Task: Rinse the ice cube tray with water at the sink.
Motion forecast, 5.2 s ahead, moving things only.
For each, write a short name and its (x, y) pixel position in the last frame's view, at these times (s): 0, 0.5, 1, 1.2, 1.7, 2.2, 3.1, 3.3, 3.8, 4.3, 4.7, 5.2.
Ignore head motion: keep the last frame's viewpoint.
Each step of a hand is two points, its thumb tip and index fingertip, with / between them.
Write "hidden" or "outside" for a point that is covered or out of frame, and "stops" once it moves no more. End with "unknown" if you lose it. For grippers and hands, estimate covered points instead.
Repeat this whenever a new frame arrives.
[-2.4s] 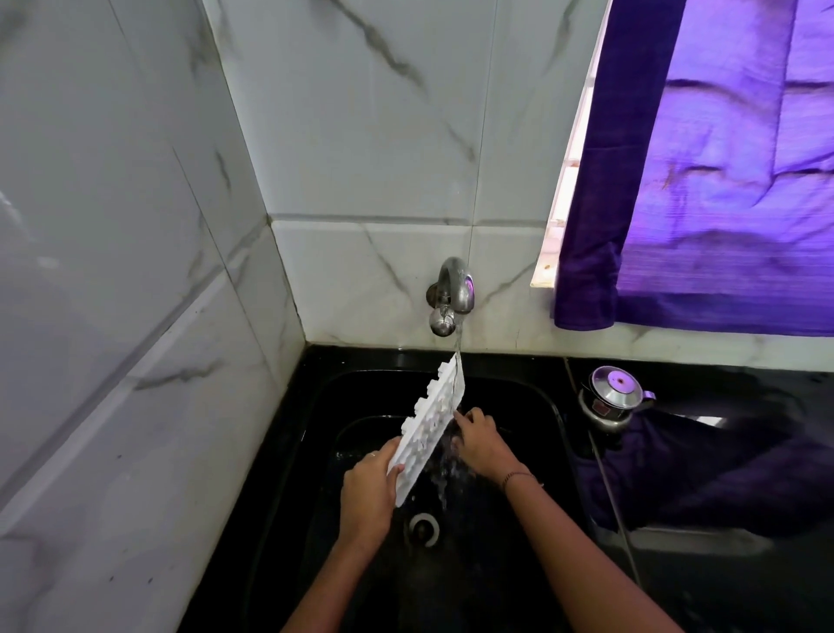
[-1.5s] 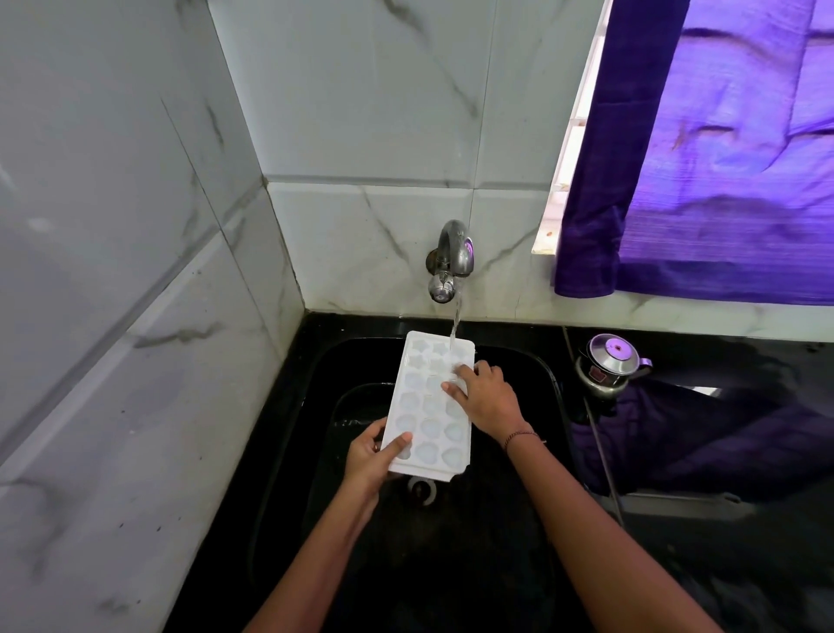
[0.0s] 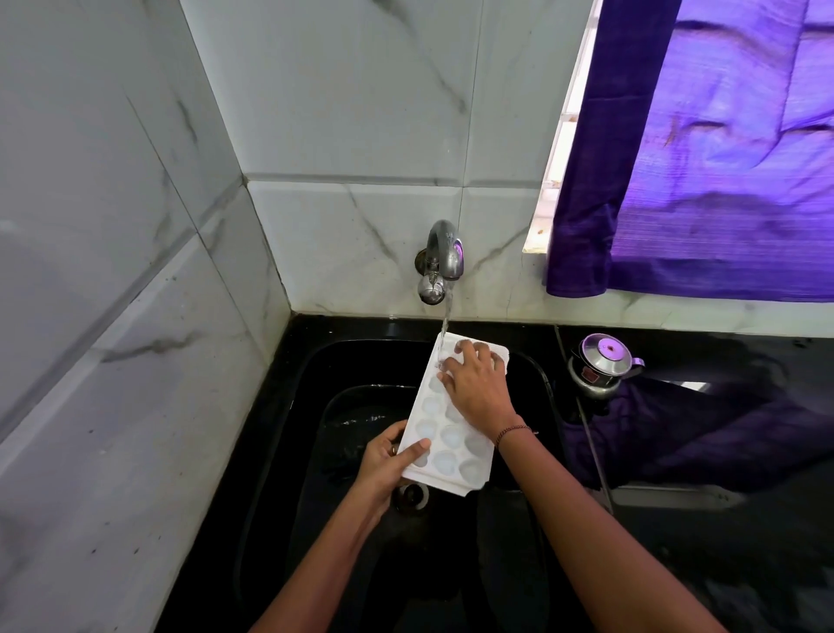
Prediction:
white ice cube tray: (453, 414) (446, 423) (454, 436) (453, 438) (439, 436) (438, 437) (423, 430) (423, 423) (433, 419) (441, 400) (444, 381) (439, 401)
left hand: (430, 444)/(426, 427) (424, 458)/(416, 440) (435, 476)/(427, 454) (434, 476)/(426, 455) (421, 478)/(413, 461) (420, 479)/(410, 461) (407, 474)/(395, 453) (408, 465)/(397, 445) (412, 457)/(406, 437) (401, 424)/(411, 419) (400, 390)/(412, 394) (438, 363)/(435, 374)
right hand: (442, 370)/(446, 361) (425, 379)/(439, 358) (438, 373)/(445, 361) (437, 372)/(444, 360) (430, 374)/(445, 365) (439, 379)/(438, 369) (447, 375)/(440, 366) (454, 373)/(444, 357) (442, 382)/(454, 337) (410, 404)/(414, 361) (429, 451)/(406, 400) (437, 406)/(448, 372)

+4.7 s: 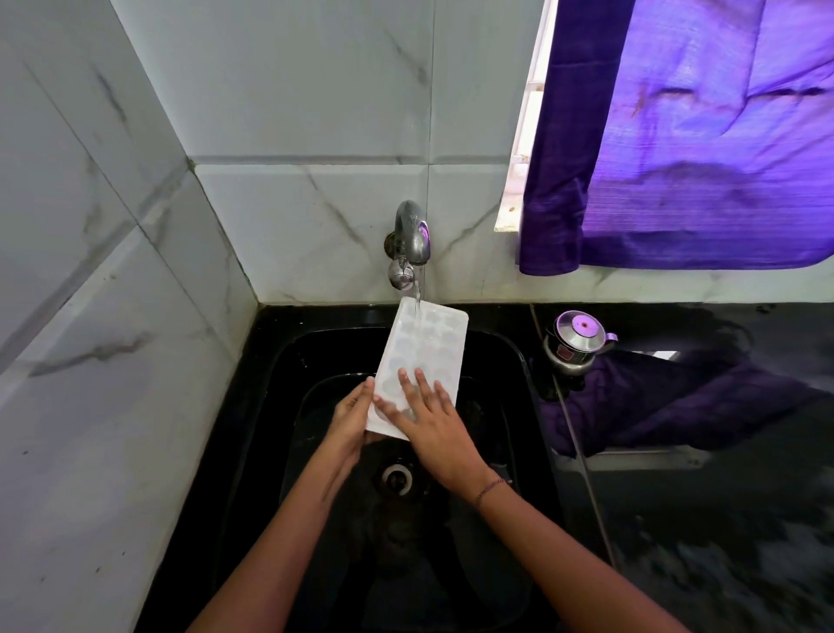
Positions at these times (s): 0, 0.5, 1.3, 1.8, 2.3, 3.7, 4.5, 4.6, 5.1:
white ice cube tray: (418, 368) (414, 389) (403, 365) (390, 374) (412, 361) (435, 343) (399, 380) (401, 381) (389, 386)
left hand: (374, 380)/(387, 383) (411, 351)/(410, 362) (333, 381)/(336, 378) (341, 421)/(347, 408) (368, 408)/(366, 392) (378, 379)/(378, 368) (350, 422)/(348, 409) (350, 422)/(349, 409) (341, 430)/(340, 417)
right hand: (406, 440)/(380, 391) (412, 395)/(422, 359) (437, 339)/(446, 329) (423, 322)/(419, 315) (397, 352)/(426, 313) (411, 369)/(408, 346) (417, 365)/(416, 354) (421, 367)/(417, 353) (427, 350)/(430, 341)

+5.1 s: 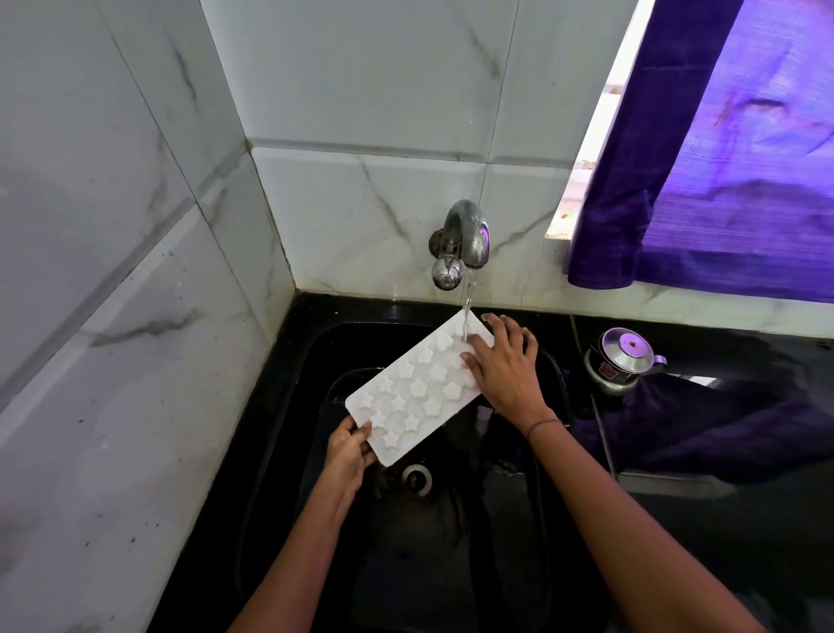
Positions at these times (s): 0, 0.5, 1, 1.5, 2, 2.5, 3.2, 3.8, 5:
white ice cube tray: (422, 386) (407, 384) (416, 373) (432, 364) (444, 360) (464, 343) (444, 341) (427, 359) (405, 384)
left hand: (371, 426)/(370, 412) (361, 427)/(361, 415) (371, 421)/(369, 408) (388, 409)/(385, 395) (395, 399)/(393, 386) (414, 378)/(413, 368) (398, 379)/(397, 369) (381, 402)/(380, 391) (358, 432)/(356, 417)
right hand: (467, 354)/(469, 345) (470, 355)/(471, 338) (468, 358)/(468, 342) (463, 364)/(466, 352) (454, 374)/(461, 366) (461, 377)/(465, 363) (443, 406)/(434, 377) (460, 391)/(454, 370) (416, 357)/(435, 314)

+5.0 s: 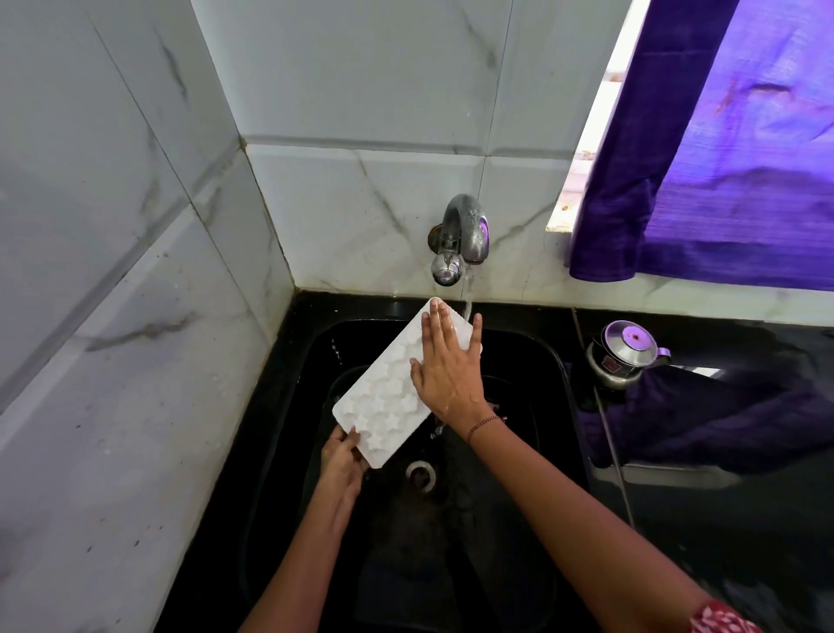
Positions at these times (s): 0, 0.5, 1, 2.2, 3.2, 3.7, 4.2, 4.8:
white ice cube tray: (407, 381) (451, 372) (429, 375) (473, 363) (430, 374) (431, 382) (435, 379) (495, 415)
left hand: (361, 430)/(357, 415) (388, 406)/(389, 392) (363, 397)/(363, 382) (387, 368)/(406, 367) (355, 376)/(375, 376) (347, 372)/(359, 373) (361, 385)/(360, 372) (407, 409)/(399, 387)
right hand: (417, 354)/(435, 310) (429, 366)/(438, 329) (506, 321)/(494, 360) (429, 359)/(454, 322) (433, 257)/(442, 265) (508, 361)/(500, 360) (522, 394)/(519, 385) (583, 424)/(582, 410)

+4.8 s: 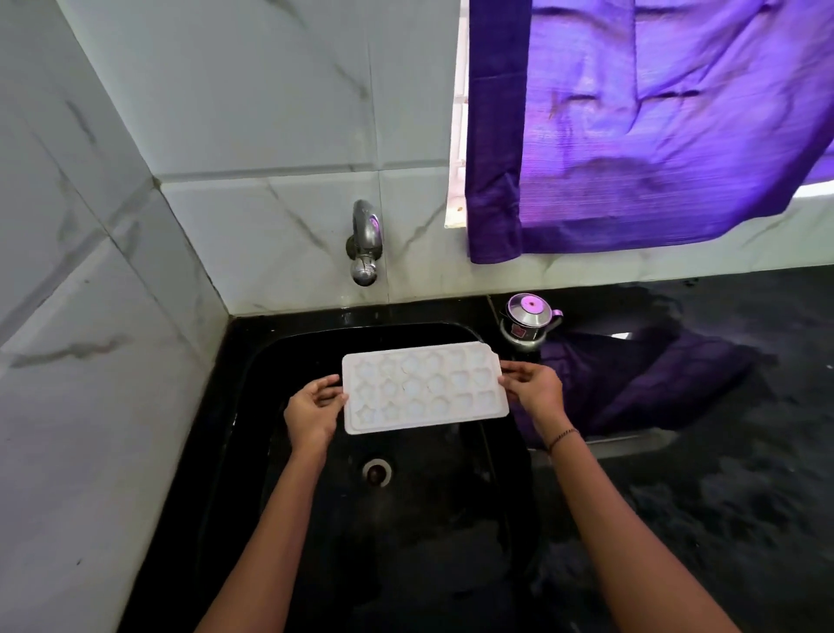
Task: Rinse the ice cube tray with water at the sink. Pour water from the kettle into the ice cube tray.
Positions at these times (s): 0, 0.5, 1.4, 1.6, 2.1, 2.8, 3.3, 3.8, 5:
white ice cube tray: (425, 388) (549, 400) (580, 397) stops
small steel kettle: (526, 321) (526, 321) (526, 321) (526, 321) (528, 317) (559, 331) (581, 354) (577, 357) (595, 353)
left hand: (345, 397)/(336, 380) (465, 399)/(469, 398) (494, 354)/(486, 352) (510, 320)/(489, 326) (518, 309)/(516, 315) (548, 319)/(538, 317) (516, 387)/(496, 369) stops
right hand: (501, 381)/(498, 370) (626, 385)/(608, 386) (620, 330)/(612, 337) (566, 306)/(563, 316) (544, 308)/(558, 317) (575, 310)/(592, 323) (594, 329)/(618, 342) (587, 331)/(609, 344) (609, 327)/(635, 343)

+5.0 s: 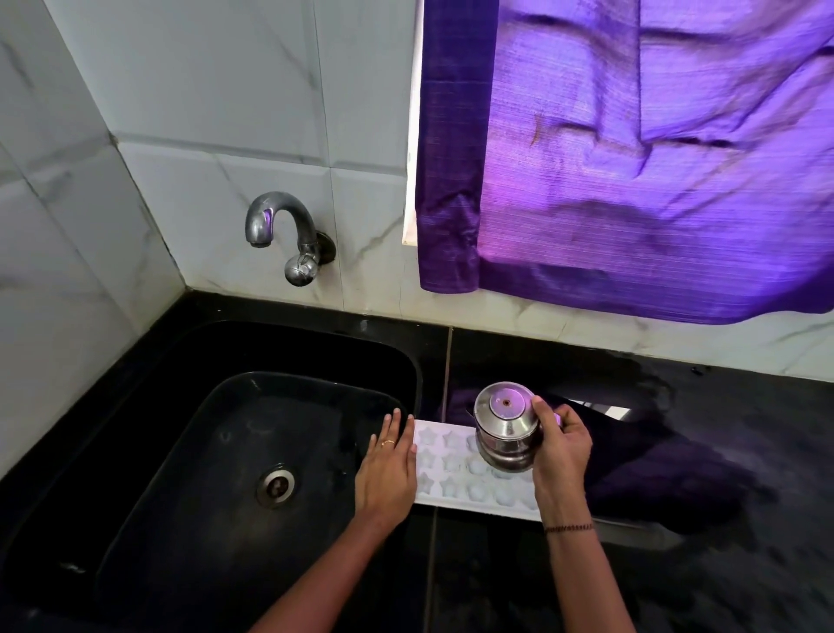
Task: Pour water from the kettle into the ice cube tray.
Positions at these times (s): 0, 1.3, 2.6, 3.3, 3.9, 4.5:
small steel kettle: (508, 424) (521, 425) (544, 434) (559, 434) (569, 440) (575, 441)
right hand: (535, 398)/(554, 426) (552, 402)/(571, 431) (569, 405)/(591, 434) (587, 408)/(612, 440) (592, 412)/(617, 443) (607, 417)/(629, 449)

